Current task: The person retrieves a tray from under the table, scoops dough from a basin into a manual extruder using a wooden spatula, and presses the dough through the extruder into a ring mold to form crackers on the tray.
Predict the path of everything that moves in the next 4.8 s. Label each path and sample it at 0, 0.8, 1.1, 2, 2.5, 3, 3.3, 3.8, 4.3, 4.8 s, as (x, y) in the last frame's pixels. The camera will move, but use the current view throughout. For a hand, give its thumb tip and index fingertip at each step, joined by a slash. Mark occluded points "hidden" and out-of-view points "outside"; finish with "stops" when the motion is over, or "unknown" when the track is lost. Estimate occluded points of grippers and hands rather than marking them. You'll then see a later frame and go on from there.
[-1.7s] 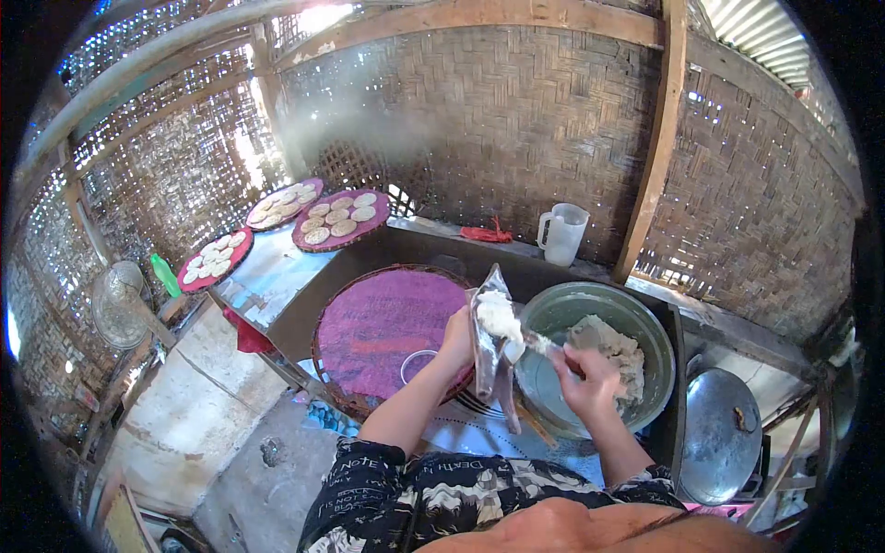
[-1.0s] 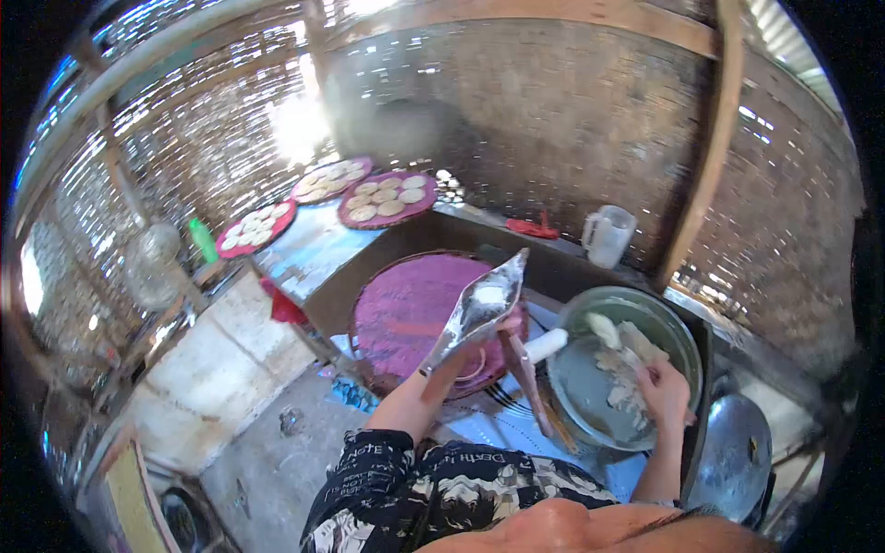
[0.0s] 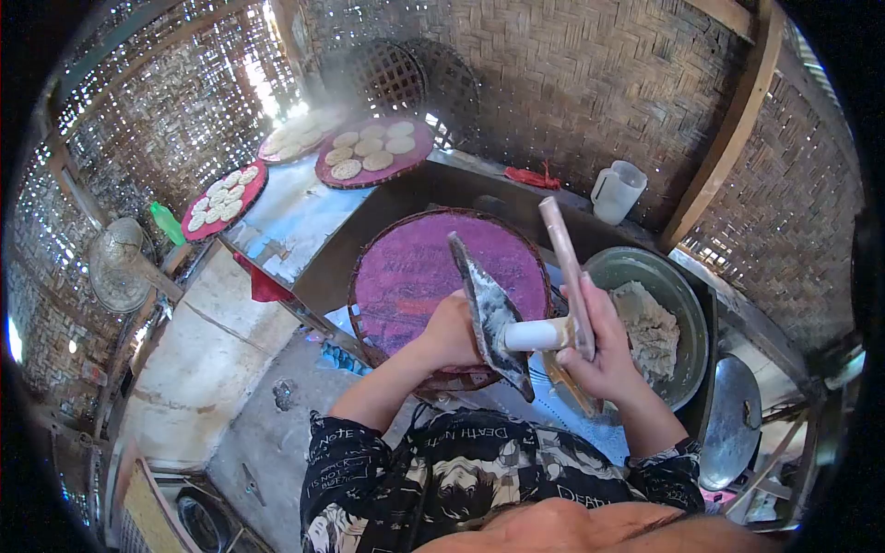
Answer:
extruder barrel with dark wooden handles: (491, 321) (478, 313) (488, 324) (477, 309) (476, 327) (488, 307) (410, 298) (366, 332) (384, 334) (389, 329)
wooden plunger with white piston: (570, 325) (550, 301) (533, 295) (493, 282) (494, 307) (507, 286) (435, 282) (327, 324) (343, 322) (352, 317)
left hand: (504, 350)/(505, 319) (449, 294)/(476, 209) (420, 217)/(464, 194) (394, 217)/(425, 216) (401, 236)/(433, 242) (410, 233)/(449, 220) (442, 300)/(435, 279) (339, 306)/(350, 300) (375, 321)/(367, 308) (390, 320)/(379, 313)
right hand: (556, 356)/(580, 279) (579, 342)/(525, 348) (583, 307)/(539, 354) (524, 300)/(521, 318) (524, 329)/(525, 342) (543, 311)/(536, 308) (493, 298)/(492, 298) (484, 315)/(485, 312) (478, 312)/(475, 310) (495, 330)/(492, 325)

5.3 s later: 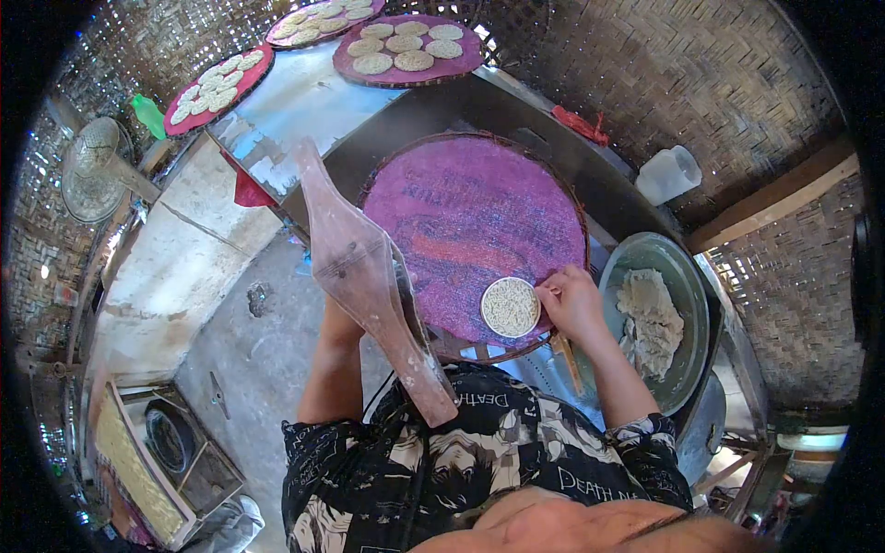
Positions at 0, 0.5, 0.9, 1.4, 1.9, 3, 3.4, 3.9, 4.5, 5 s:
extruder barrel with dark wooden handles: (404, 285) (392, 289) (388, 294) (383, 306) (447, 271) (451, 267) (482, 265) (521, 261) (652, 389) (733, 341)
wooden plunger with white piston: (354, 265) (342, 270) (338, 273) (332, 285) (481, 249) (481, 253) (509, 253) (555, 252) (727, 419) (764, 372)
white ring mold: (510, 307) (509, 307) (494, 305) (454, 290) stops
left hand: (402, 273)/(388, 259) (379, 268)/(374, 250) (378, 275)/(370, 260) (354, 286)/(363, 260) (403, 232)/(427, 196) (344, 139)/(393, 146) (410, 154)/(466, 163) (485, 279)/(474, 255) (658, 373)/(670, 357) (744, 346)/(750, 326)
right hand: (543, 291)/(550, 288) (540, 291)/(548, 291) (526, 284)/(534, 284) (482, 270)/(486, 264) (532, 287)/(496, 325) (521, 284)/(526, 294) (549, 292)/(544, 315) (581, 309)/(565, 326) (717, 404)/(762, 393) (776, 409)/(780, 412)

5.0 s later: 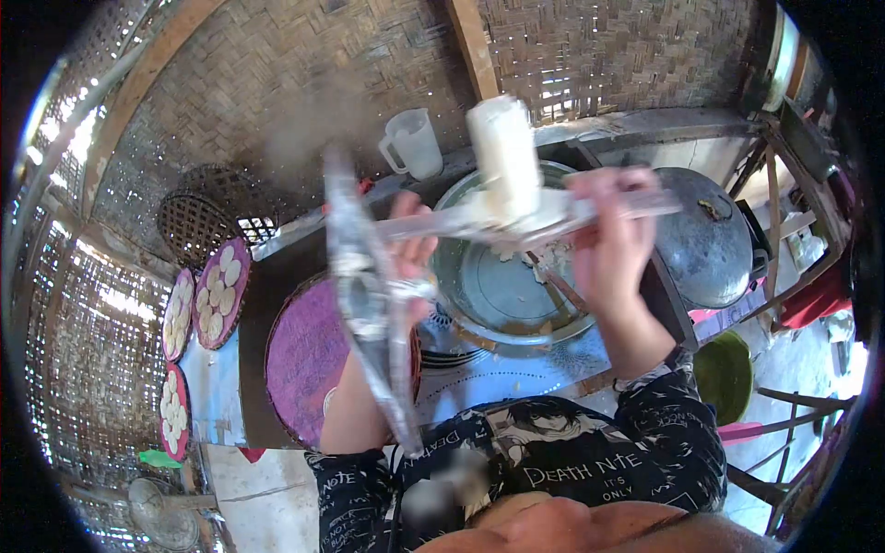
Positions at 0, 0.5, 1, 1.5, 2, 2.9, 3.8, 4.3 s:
extruder barrel with dark wooden handles: (366, 297) (283, 328) (279, 330) (265, 342) (251, 373) (254, 372) (254, 377) (260, 377)
wooden plunger with white piston: (512, 207) (303, 287) (309, 298) (307, 326) (303, 361) (311, 365) stops
wooden spatula: (550, 281) hidden hidden hidden (563, 240) (562, 291) (575, 274) (550, 305)
small lump of white dough: hidden hidden hidden hidden hidden (532, 321) (531, 316) (506, 318)
left hand: (395, 274)/(398, 241) (240, 334)/(256, 317) (242, 336)/(259, 322) (234, 357)/(248, 326) (223, 396)/(232, 358) (226, 391)/(236, 353) (227, 397)/(236, 360) (230, 398)/(240, 364)
right hand: (600, 191)/(621, 177) (627, 191)/(578, 86) (672, 224)/(606, 108) (516, 267)/(516, 236) (592, 252)/(592, 248) (603, 278)/(603, 273) (605, 276)/(606, 272) (574, 310)/(575, 305)

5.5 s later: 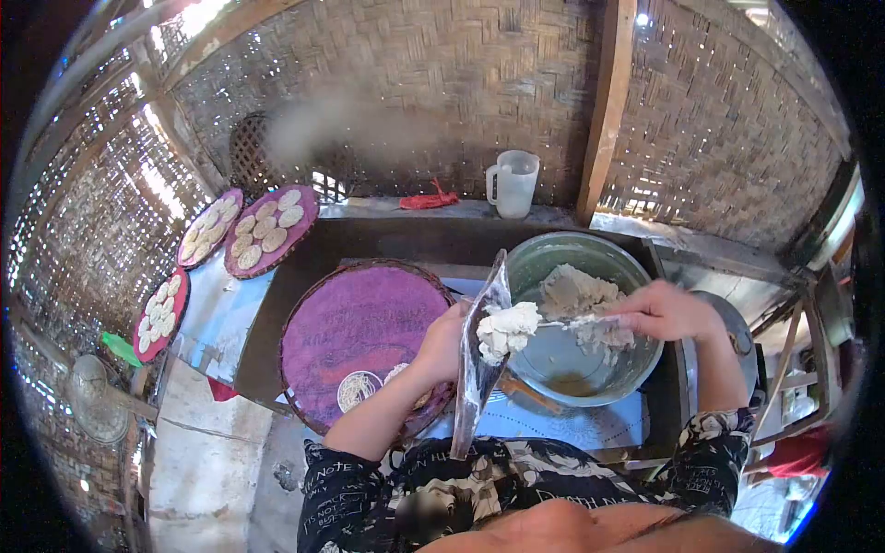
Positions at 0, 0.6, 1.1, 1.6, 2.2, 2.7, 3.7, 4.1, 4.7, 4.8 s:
extruder barrel with dark wooden handles: (480, 348) (459, 341) (484, 353) (444, 330) (450, 330) (479, 342) (452, 333) (473, 348) (459, 330) (469, 334)
wooden spatula: (588, 321) (572, 342) (588, 346) (584, 330) (592, 316) (582, 311) (589, 299) (566, 330) (578, 324) (570, 326)
small lump of white dough: (507, 330) (458, 328) (494, 346) (455, 319) (456, 309) (484, 332) (459, 313) (480, 338) (461, 320) (473, 323)
left hand: (494, 341)/(492, 316) (460, 319)/(466, 304) (496, 349)/(490, 324) (454, 309)/(465, 299) (461, 325)/(460, 307) (494, 345)/(485, 319) (461, 331)/(458, 308) (484, 343)/(476, 318) (472, 331)/(465, 305) (477, 333)/(469, 307)
right hand: (622, 325)/(612, 323) (622, 333)/(622, 317) (549, 359)/(541, 349) (612, 323)/(615, 306) (603, 313)/(610, 302) (545, 337)/(544, 330) (611, 307)/(613, 290) (564, 332)/(569, 327) (599, 319)/(611, 313) (589, 320)/(601, 314)

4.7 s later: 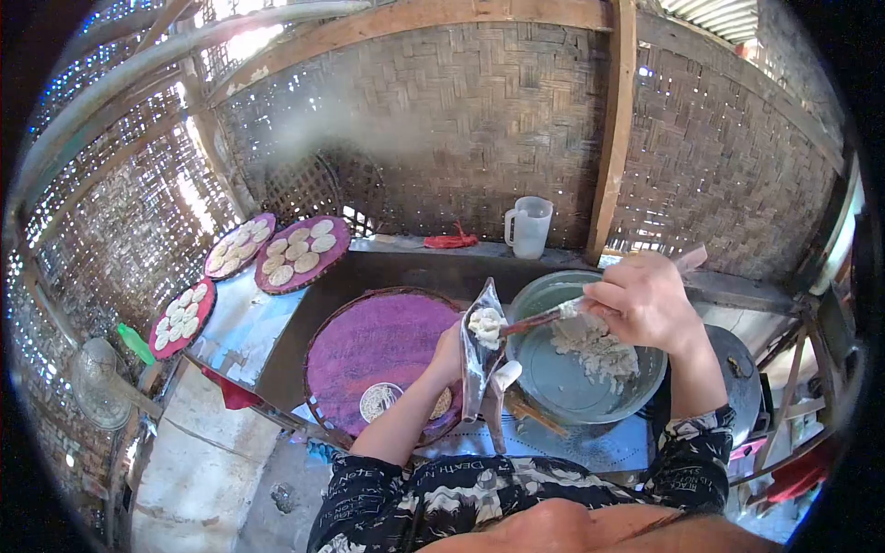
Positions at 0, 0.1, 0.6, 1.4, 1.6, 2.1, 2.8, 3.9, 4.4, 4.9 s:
extruder barrel with dark wooden handles: (480, 346) (489, 348) (472, 337) (481, 316) (505, 334) (410, 329) (334, 404) (293, 378) (352, 375) (355, 377)
wooden plunger with white piston: (496, 390) (502, 390) (493, 382) (510, 376) (526, 372) (486, 373) (408, 372) (323, 360) (372, 350) (366, 357)
wooden spatula: (581, 304) (574, 307) (603, 293) (539, 355) (550, 313) (570, 347) (592, 389) stops
small lump of white dough: (485, 326) (495, 329) (477, 317) (481, 303) (508, 312) (412, 318) (347, 412) hidden hidden hidden
left hand: (492, 346)/(486, 324) (496, 347)/(490, 325) (485, 336)/(479, 315) (483, 316)/(488, 302) (508, 327)/(501, 305) (460, 340)/(451, 321) (360, 416)/(348, 380) (251, 373)/(271, 292) (302, 300)/(320, 296) (301, 305)/(316, 319)
right hand: (598, 312)/(607, 304) (591, 313)/(600, 307) (618, 307)/(620, 296) (564, 360)/(569, 350) (568, 336)/(577, 329) (585, 370)/(594, 342) (411, 401)/(407, 331) (368, 407)/(366, 410) (411, 372)/(411, 383) (397, 383)/(414, 397)

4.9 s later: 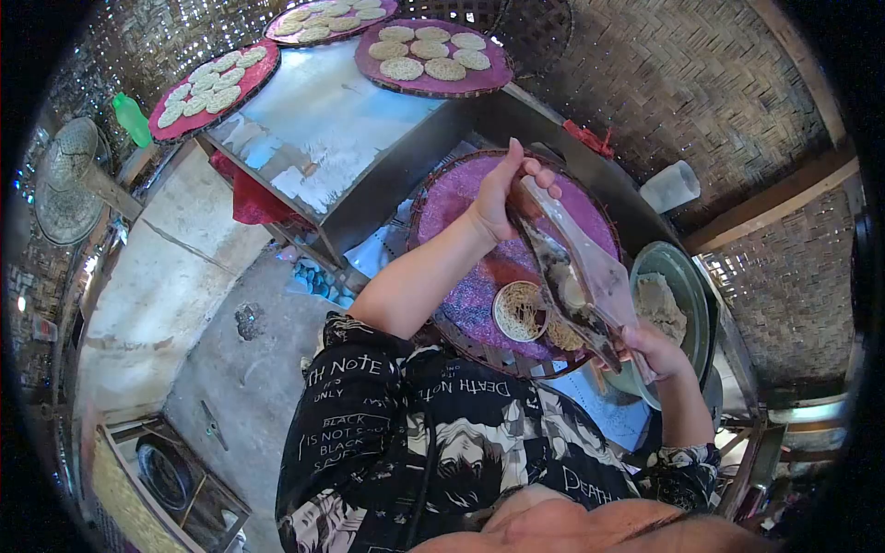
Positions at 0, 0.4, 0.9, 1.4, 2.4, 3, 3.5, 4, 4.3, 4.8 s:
extruder barrel with dark wooden handles: (560, 290) (545, 304) (563, 309) (390, 240) (368, 293) (374, 291) (375, 292) (457, 235) (482, 269) (478, 269)
wooden plunger with white piston: (597, 276) (582, 294) (600, 297) (432, 253) (313, 278) (319, 283) (323, 291) (513, 219) (531, 247) (516, 249)
white ring mold: (521, 311) (521, 311) (521, 311) (521, 311) (521, 311) (526, 307) (469, 281) stops
left hand: (508, 139)/(527, 174) (487, 156)/(507, 193) (491, 149)/(545, 176) (455, 256)/(451, 223) (371, 264)/(369, 233) (373, 261)/(373, 230) (368, 264)/(368, 232) (457, 246)/(460, 189) (382, 105)/(466, 110) (372, 134)/(432, 130)
right hand: (628, 334)/(598, 337) (616, 355)/(587, 361) (637, 361)/(601, 344) (558, 300)/(561, 293) (560, 306)/(560, 293) (555, 290)/(563, 290) (497, 262)/(502, 258) (550, 277)/(492, 298) (576, 270)/(527, 299) (555, 268)/(530, 293)

